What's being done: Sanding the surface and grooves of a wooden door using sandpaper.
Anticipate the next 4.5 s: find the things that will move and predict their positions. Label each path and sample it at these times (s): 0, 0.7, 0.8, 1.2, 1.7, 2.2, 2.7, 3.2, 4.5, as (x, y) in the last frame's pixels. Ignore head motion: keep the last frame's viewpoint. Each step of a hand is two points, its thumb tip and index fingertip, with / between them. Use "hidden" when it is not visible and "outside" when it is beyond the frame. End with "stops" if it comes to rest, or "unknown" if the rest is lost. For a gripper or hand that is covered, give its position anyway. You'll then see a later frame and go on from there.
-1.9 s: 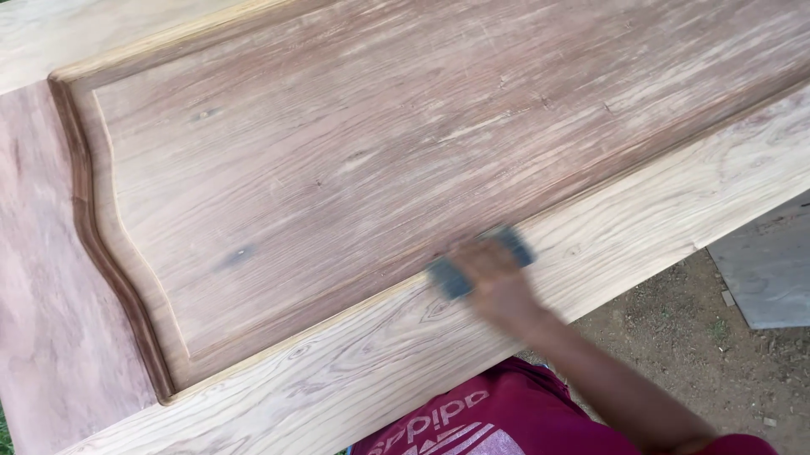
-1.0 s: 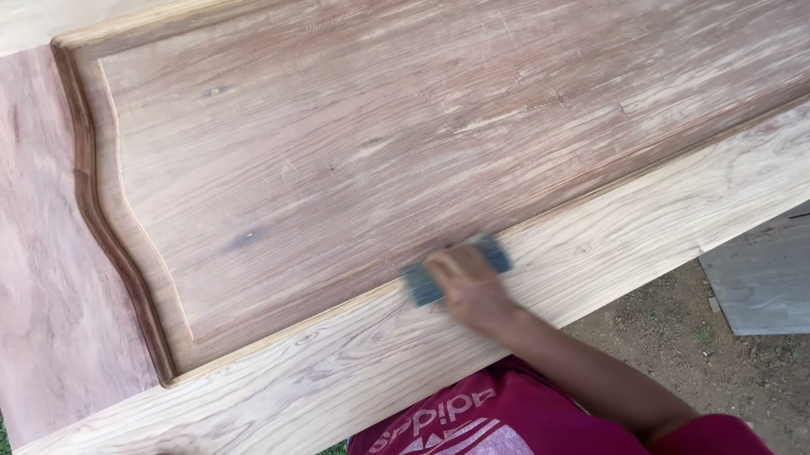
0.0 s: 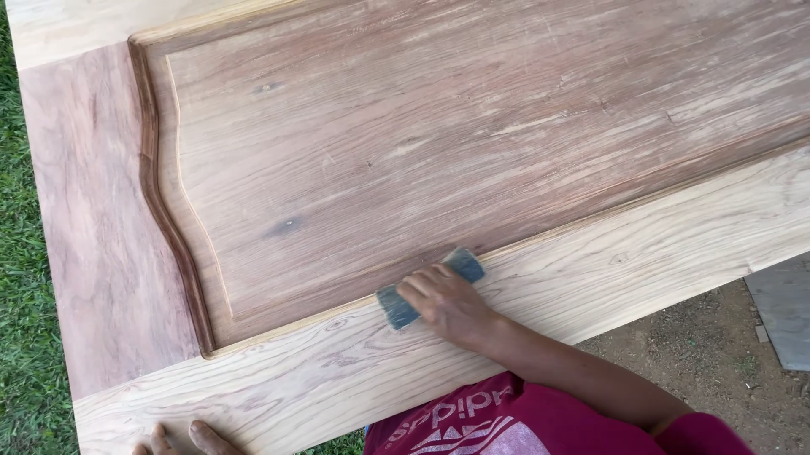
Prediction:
dark grey sandpaper sheet: (430, 288) (418, 287) (420, 281) (653, 209) (417, 274) (511, 240) (370, 285) (310, 292) (290, 303)
right hand: (421, 291)/(406, 280) (410, 295)/(392, 282) (409, 294)/(393, 280) (637, 208)/(613, 194) (410, 283)/(390, 272) (487, 260)/(479, 238) (371, 296)/(340, 280) (306, 301)/(291, 290) (285, 310)/(253, 298)

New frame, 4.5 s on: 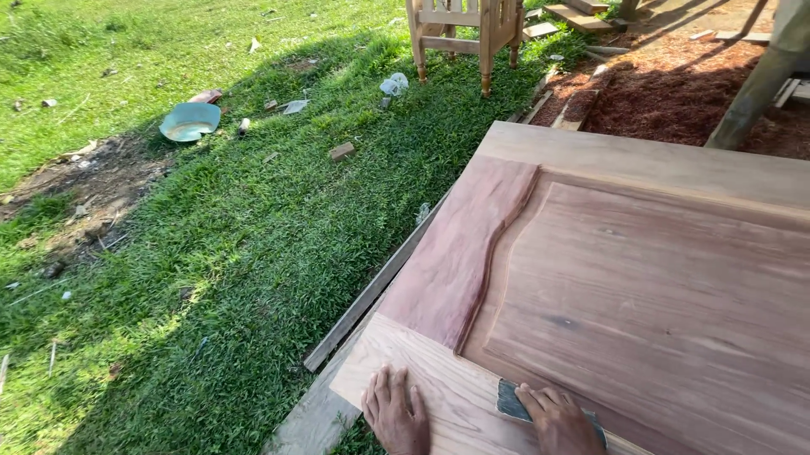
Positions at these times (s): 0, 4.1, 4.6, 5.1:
dark grey sandpaper sheet: (547, 412) (646, 450) (557, 414) (514, 385)
left hand: (415, 388)/(402, 368) (433, 397)/(425, 385) (427, 399)/(418, 379) (428, 400)/(421, 379)
right hand: (540, 413)/(520, 382) (628, 447)/(615, 417) (547, 410)/(534, 388) (499, 393)/(493, 365)

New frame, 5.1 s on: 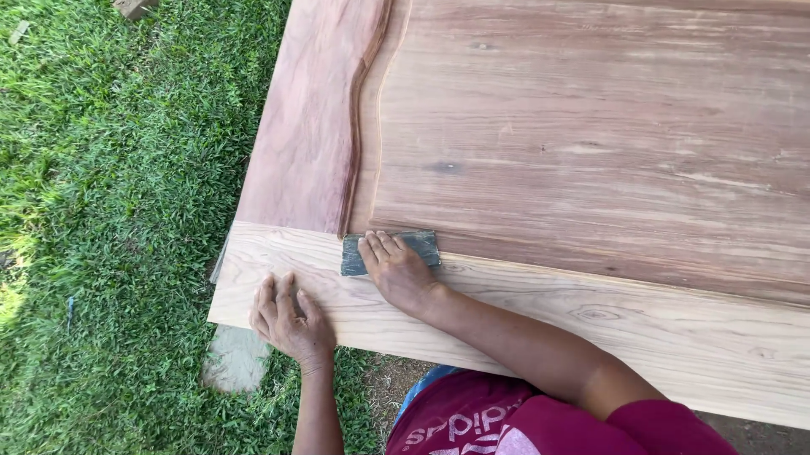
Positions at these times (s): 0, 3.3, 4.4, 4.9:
dark grey sandpaper sheet: (390, 253) outside hidden hidden
left hand: (302, 294)/(289, 276) (475, 292)/(446, 262) (629, 304)/(595, 270) (571, 303)/(546, 262)
right hand: (376, 265)/(366, 239) outside unknown

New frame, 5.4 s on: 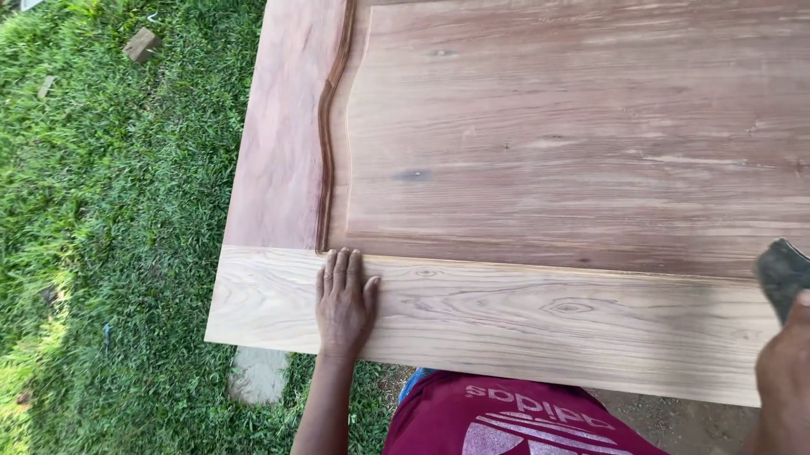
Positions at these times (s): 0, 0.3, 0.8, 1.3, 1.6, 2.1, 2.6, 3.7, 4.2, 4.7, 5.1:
dark grey sandpaper sheet: (786, 278) (660, 276) (529, 263) (475, 266) (463, 263) (385, 265) (506, 269) (670, 279) (546, 273) (712, 281) (501, 279)
left hand: (376, 275)/(353, 250) (367, 272)/(351, 248) (488, 275)/(487, 226) (434, 266)/(452, 247) (462, 282)/(473, 251) (394, 269)/(411, 252) (515, 265)/(536, 253) (687, 296)/(709, 263) (564, 280)/(573, 258) (718, 300)/(730, 267) (529, 285)/(537, 263)
right hand: (794, 312)/(785, 309) (693, 278)/(693, 271) (525, 264)/(527, 242) (514, 286)/(509, 268) (552, 283)/(560, 265) outside outside outside unknown

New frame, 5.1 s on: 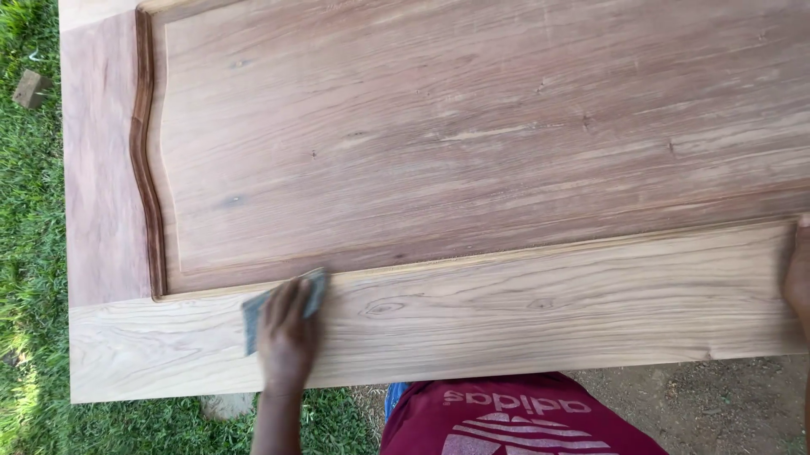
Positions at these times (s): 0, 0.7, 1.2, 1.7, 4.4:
dark grey sandpaper sheet: (283, 310) (382, 288) (267, 336) (220, 326) (337, 265)
left hand: (324, 305)/(323, 284) (392, 285)/(404, 263) (273, 331)/(270, 305) (240, 322)/(246, 297) (357, 263)/(358, 259)
right hand: (796, 221)/(771, 223) (700, 221)/(709, 220) (432, 274)/(441, 259) (465, 277)/(467, 243) (795, 216)/(767, 213)

